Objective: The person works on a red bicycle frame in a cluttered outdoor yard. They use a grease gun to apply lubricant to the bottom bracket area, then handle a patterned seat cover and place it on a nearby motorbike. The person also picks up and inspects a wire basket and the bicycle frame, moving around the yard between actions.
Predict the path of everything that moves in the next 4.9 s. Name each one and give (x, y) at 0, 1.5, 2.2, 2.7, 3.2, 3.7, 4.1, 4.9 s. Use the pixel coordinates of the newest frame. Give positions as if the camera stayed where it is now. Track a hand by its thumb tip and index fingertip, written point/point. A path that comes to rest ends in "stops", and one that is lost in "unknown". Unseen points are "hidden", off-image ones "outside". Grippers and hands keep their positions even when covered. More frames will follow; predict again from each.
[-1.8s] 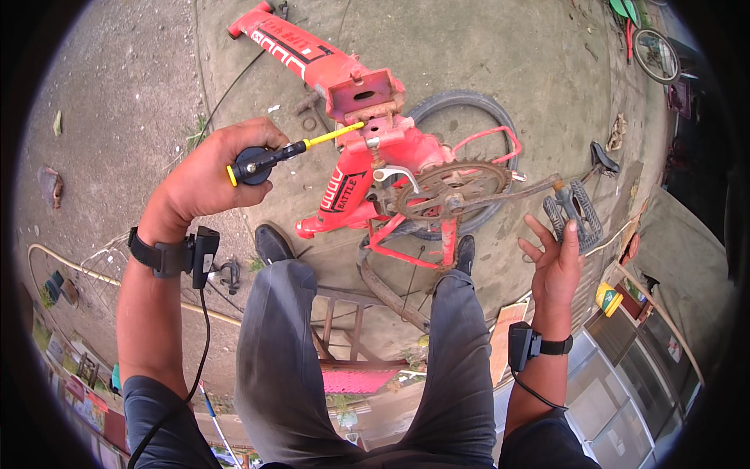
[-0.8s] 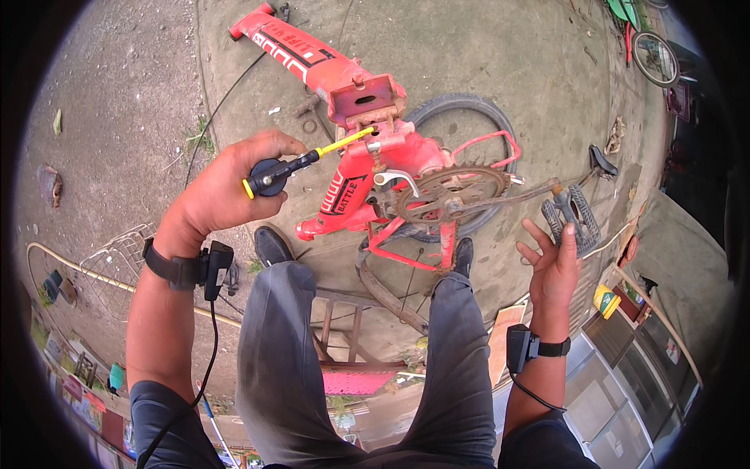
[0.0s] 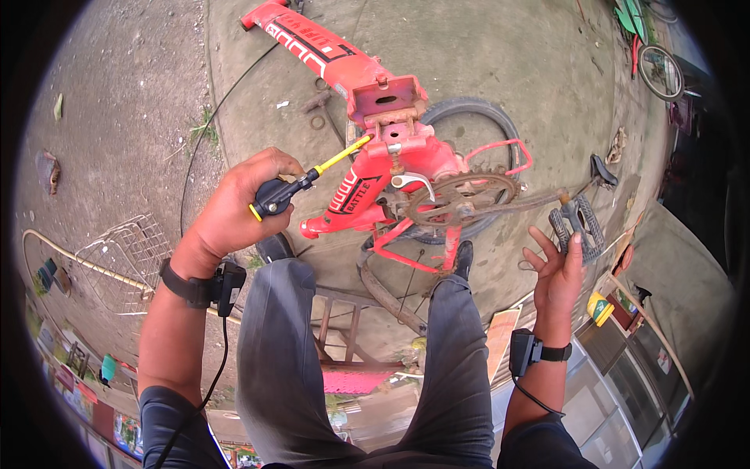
spray bottle with black head and yellow nozzle: (278, 196) (292, 211) (293, 209) (296, 212) (298, 214) (297, 215) (301, 209) (285, 185)
left hand: (279, 208)/(298, 176) (297, 224)/(308, 187) (299, 220)/(308, 188) (307, 223)/(311, 188) (305, 221)/(314, 186) (304, 223)/(313, 187) (306, 221)/(320, 181) (276, 204)/(306, 166)

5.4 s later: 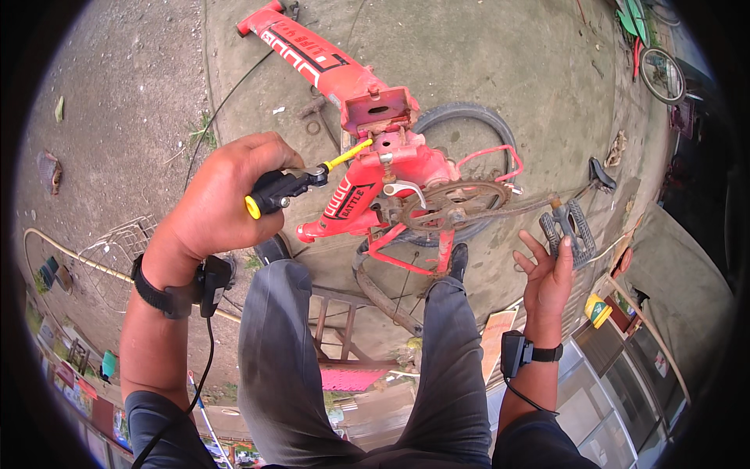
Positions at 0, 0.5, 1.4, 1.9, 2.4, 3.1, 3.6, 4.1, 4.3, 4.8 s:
spray bottle with black head and yellow nozzle: (279, 190) (282, 192) (317, 185) (316, 185) (317, 182) (305, 191) (274, 281) (285, 338) (295, 362) (399, 426)
left hand: (270, 206)/(294, 172) (273, 209)/(301, 173) (303, 202)/(332, 167) (304, 202)/(328, 167) (307, 200)/(329, 164) (301, 204)/(329, 162) (292, 283)/(289, 239) (310, 336)/(291, 301) (322, 361)/(301, 328) (420, 419)/(413, 390)
right hand: (568, 239)/(556, 222) (568, 239)/(557, 221) (565, 241)/(555, 223) (565, 241)/(554, 223) (566, 240)/(555, 222) (565, 240)/(555, 222) (555, 238)/(547, 221) (551, 242)/(549, 224) (551, 251)/(548, 231) (469, 396)/(494, 323)

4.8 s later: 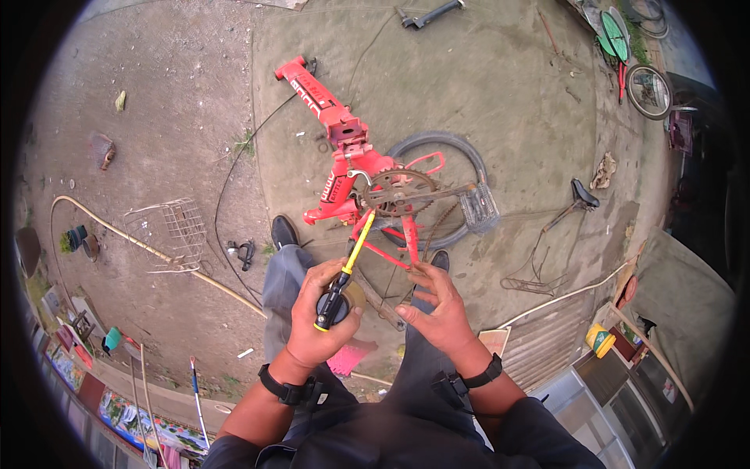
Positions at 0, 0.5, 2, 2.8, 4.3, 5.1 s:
spray bottle with black head and yellow nozzle: (334, 304) (390, 335) (136, 334) (61, 230) (94, 195) (94, 195)
left hand: (352, 309)/(342, 267) (411, 345)/(405, 286) (149, 341)/(141, 341) (66, 234)/(66, 245) (105, 151)/(104, 150) unknown
right hand: (395, 310)/(419, 261) (394, 354)/(400, 311) (171, 304)/(141, 217) (168, 23)/outside (111, 95)/(127, 81) unknown

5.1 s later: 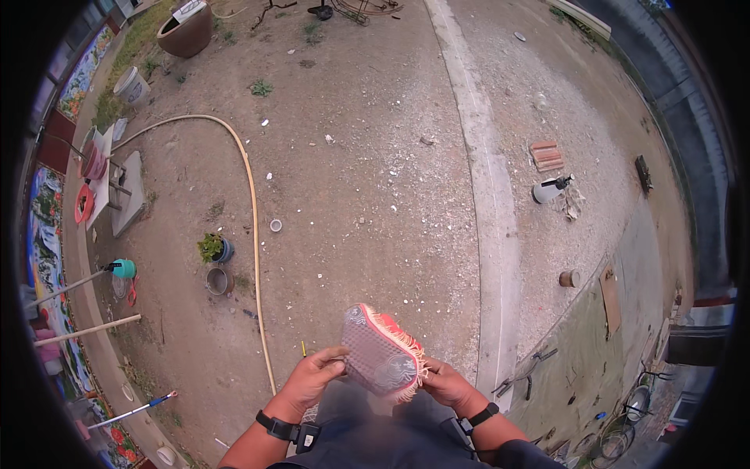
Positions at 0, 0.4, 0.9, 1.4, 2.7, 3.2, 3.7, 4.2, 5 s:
red patterned seat cover with fringe: (382, 352) (409, 181) (428, 27) outside outside outside outside outside outside
left hand: (342, 364)/(348, 351) (355, 217)/(357, 210) (306, 92)/(308, 99) (350, 21)/(349, 29) outside outside outside outside outside
right hand: (416, 372)/(404, 360) (446, 160)/(410, 154) (446, 15)/(431, 21) outside outside outside outside outside outside

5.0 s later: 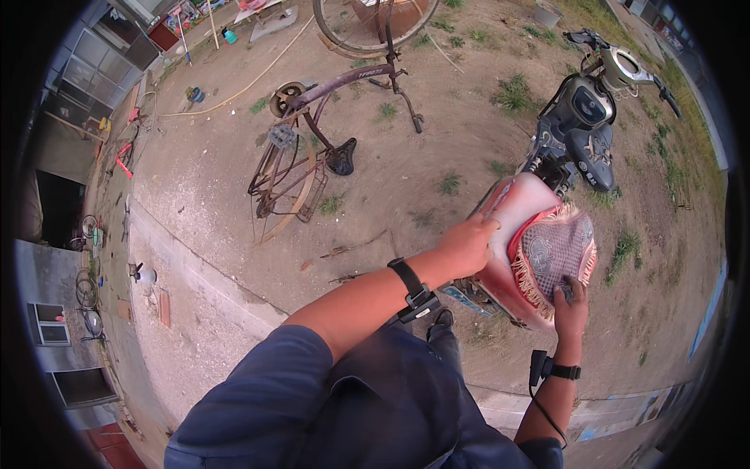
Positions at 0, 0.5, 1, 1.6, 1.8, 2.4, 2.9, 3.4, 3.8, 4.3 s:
left hand: (484, 248)/(493, 227) (350, 362)/(343, 352) (313, 376)/(311, 365) (292, 394)/(291, 386) (293, 394)/(293, 387) (298, 385)/(297, 377) stops
right hand: (561, 292)/(571, 278) (572, 280)/(577, 268) (521, 277)/(530, 260) (416, 326)/(424, 315) (424, 314)/(430, 308) (440, 307)/(445, 305) (438, 304)/(441, 299) (440, 305)/(444, 303) (436, 308)/(440, 306) (435, 308)/(438, 308)

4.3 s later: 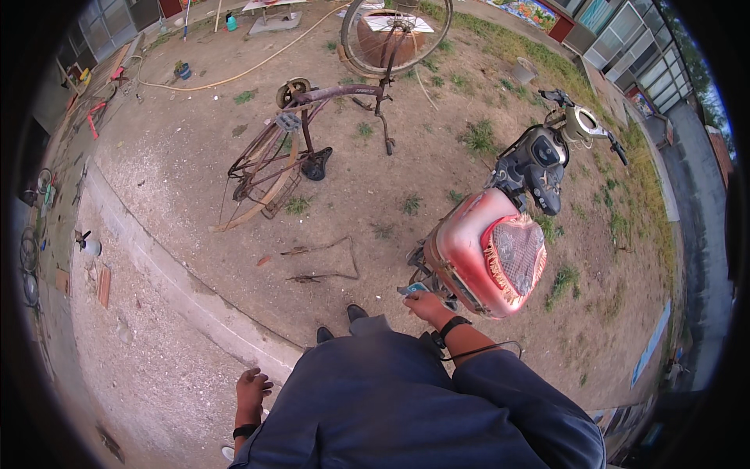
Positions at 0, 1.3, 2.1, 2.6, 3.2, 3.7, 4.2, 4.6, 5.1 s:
left hand: (263, 377)/(259, 369) (265, 378)/(262, 372) (264, 378)/(261, 371) (266, 377)/(262, 371) (283, 403)/(280, 400) (217, 387)/(218, 385) (165, 351)/(169, 351) (130, 313)/(134, 316) (101, 248)/(104, 251)
right hand: (404, 300)/(405, 303) (404, 298)/(406, 302) (403, 298)/(406, 297) (401, 297)/(403, 298) (394, 285)/(397, 287) (303, 269)/(309, 268) (232, 237)/(241, 237) (168, 187)/(175, 188) (150, 153)/(156, 155)

